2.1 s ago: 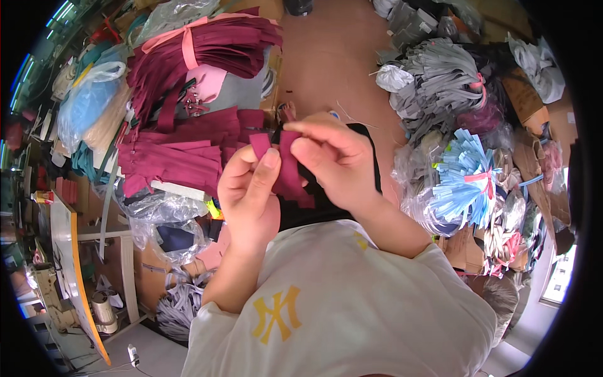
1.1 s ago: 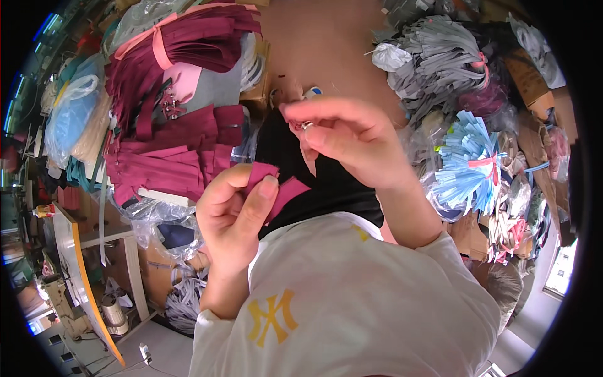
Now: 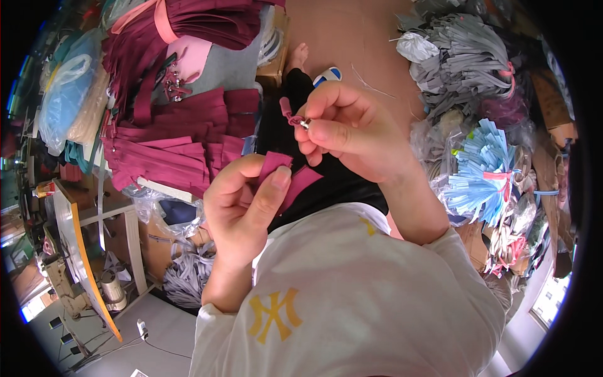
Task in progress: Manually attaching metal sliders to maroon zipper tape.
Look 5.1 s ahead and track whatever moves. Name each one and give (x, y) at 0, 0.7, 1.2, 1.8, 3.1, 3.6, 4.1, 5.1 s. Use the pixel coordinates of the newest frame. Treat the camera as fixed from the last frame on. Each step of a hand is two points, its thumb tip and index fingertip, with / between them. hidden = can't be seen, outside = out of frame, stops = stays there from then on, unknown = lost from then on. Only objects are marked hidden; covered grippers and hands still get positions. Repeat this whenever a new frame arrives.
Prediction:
maroon zipper tape: (288, 184) (288, 182) (293, 177) (290, 173) (288, 172) (282, 167) (276, 162) (271, 155)
metal slider with maroon pull tab: (301, 122) (304, 132) (302, 143) (295, 146) (287, 145) (281, 145) (266, 136) (255, 136)
left hand: (279, 179)/(273, 160) (277, 176)/(270, 158) (282, 173)/(273, 156) (282, 169)/(269, 162) (279, 165)/(271, 163) unknown
right hand: (320, 123)/(305, 113) (318, 128)/(296, 111) (312, 153)/(294, 95) (305, 158)/(284, 105) (305, 149)/(279, 91) (305, 145)/(277, 89) (291, 152)/(285, 120) (283, 145)/(283, 136)

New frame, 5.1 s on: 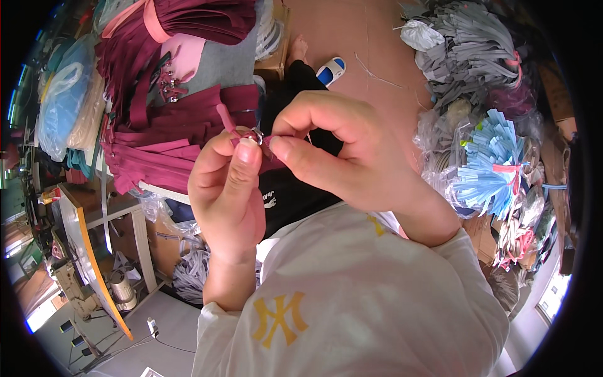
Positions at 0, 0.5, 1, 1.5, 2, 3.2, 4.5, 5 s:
maroon zipper tape: (269, 158) (275, 162) (277, 167) (282, 176) (277, 178) (280, 156) (280, 138) (270, 140)
metal slider with maroon pull tab: (253, 138) (262, 145) (265, 155) (268, 164) (262, 165) (290, 171) (288, 167) (281, 163)
left hand: (231, 152)/(245, 136) (258, 159)/(248, 141) (262, 167)/(243, 154) (265, 171)/(256, 160) (261, 170)/(252, 162) (279, 179)/(270, 171) (288, 180)/(280, 175) (282, 176)/(268, 172)
right hand: (282, 147)/(282, 137) (297, 152)/(297, 146) (296, 157)/(296, 148) (290, 158)/(293, 156) (285, 164)/(287, 154) (308, 161)/(302, 146) (304, 174)/(305, 159) (302, 166)/(295, 145)

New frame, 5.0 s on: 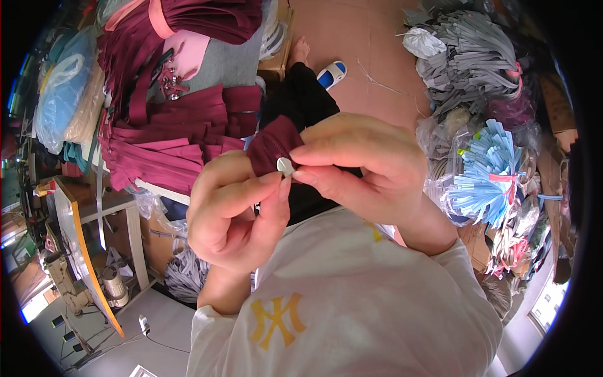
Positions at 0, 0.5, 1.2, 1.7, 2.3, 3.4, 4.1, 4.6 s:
maroon zipper tape: (274, 143) (280, 137) (283, 133) (284, 142) (299, 159) (303, 165) (280, 140) (270, 167)
metal slider with maroon pull tab: (285, 167) (284, 164) (288, 158) (285, 161) (288, 144) (292, 141) (285, 143) (265, 152)
left hand: (284, 180)/(270, 176) (283, 180)/(261, 174) (290, 176)/(284, 181) (282, 184)/(265, 175) (272, 166)/(264, 134) (259, 125)/(269, 113) (237, 94)/(249, 95) (222, 105)/(226, 99)
right hand: (305, 171)/(300, 150) (303, 171)/(300, 156) (304, 165)/(308, 160) (311, 168)/(311, 161) (295, 162)/(284, 136) (301, 138)/(292, 140) (290, 145)/(296, 155) (285, 146)/(274, 153)

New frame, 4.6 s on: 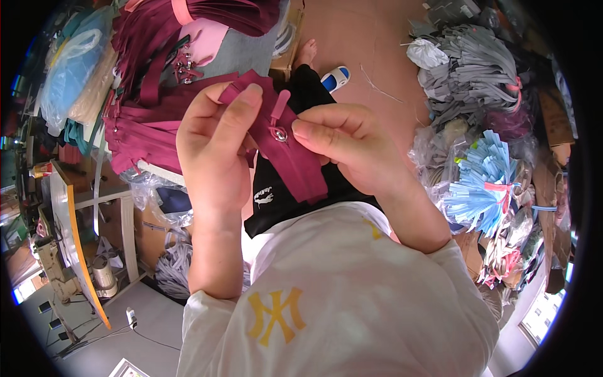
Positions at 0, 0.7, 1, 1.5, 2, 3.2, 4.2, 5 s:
maroon zipper tape: (285, 146) (212, 149) (161, 162) (146, 141) (150, 134) stops
metal slider with maroon pull tab: (280, 134) (221, 148) (152, 149) hidden hidden hidden hidden (113, 125)
maroon zipper tape: hidden hidden hidden hidden hidden hidden (94, 123) (131, 210)
left hand: (243, 85)/(247, 81) (144, 106)/(153, 106) (106, 138)/(114, 138) (123, 117)/(108, 105) (130, 124)/(117, 112) (99, 48)/(99, 41) unknown
right hand: (299, 129)/(287, 137) (273, 172)/(283, 184) (233, 159)/(269, 160) (174, 128)/(170, 104) (208, 57)/(209, 51) (183, 20)/(191, 17) unknown

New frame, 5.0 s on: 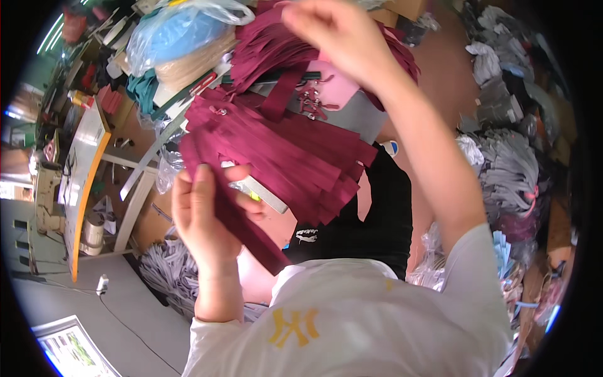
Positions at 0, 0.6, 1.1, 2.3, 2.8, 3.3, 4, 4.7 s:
maroon zipper tape: (229, 207) (288, 161) (311, 184) (342, 204) (332, 198) (309, 185) (311, 190) (311, 190)
left hand: (198, 171)/(208, 171) (277, 186)/(269, 154) (298, 178)/(293, 163) (331, 182)/(331, 178) (311, 181)/(318, 173) (296, 182)/(301, 174) stops
right hand: (289, 22)/(289, 25) (299, 184)/(288, 159) (321, 205)/(318, 190) (350, 184)/(343, 174) (335, 179)/(334, 169) (319, 111)/(322, 104) (310, 99)/(314, 96) (327, 81)/(319, 74)

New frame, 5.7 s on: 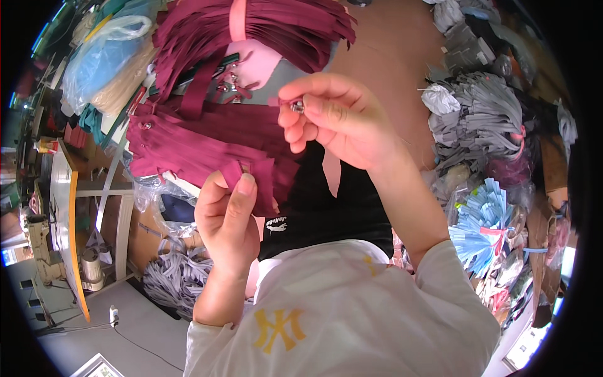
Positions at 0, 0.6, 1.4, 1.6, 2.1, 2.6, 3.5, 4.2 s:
maroon zipper tape: (258, 184) (316, 194) (336, 193) (336, 193) (339, 199) (339, 195) (332, 196) (341, 195)
metal slider with maroon pull tab: (297, 106) (346, 156) (361, 169) (361, 164) (358, 175) (350, 176) (345, 170) (341, 179)
left hand: (237, 181)/(247, 172) (303, 192)/(304, 179) (327, 184)/(324, 166) (327, 188)/(325, 172) (332, 194)/(330, 184) (333, 191)/(331, 181) (324, 181)/(323, 169) (330, 189)/(331, 183)
right hand: (316, 102)/(284, 95) (356, 170)/(338, 145) (369, 179)/(364, 163) (374, 165)/(360, 153) (371, 174)/(361, 165) (362, 183)/(357, 168) (350, 181)/(350, 164) (350, 176)/(343, 168)

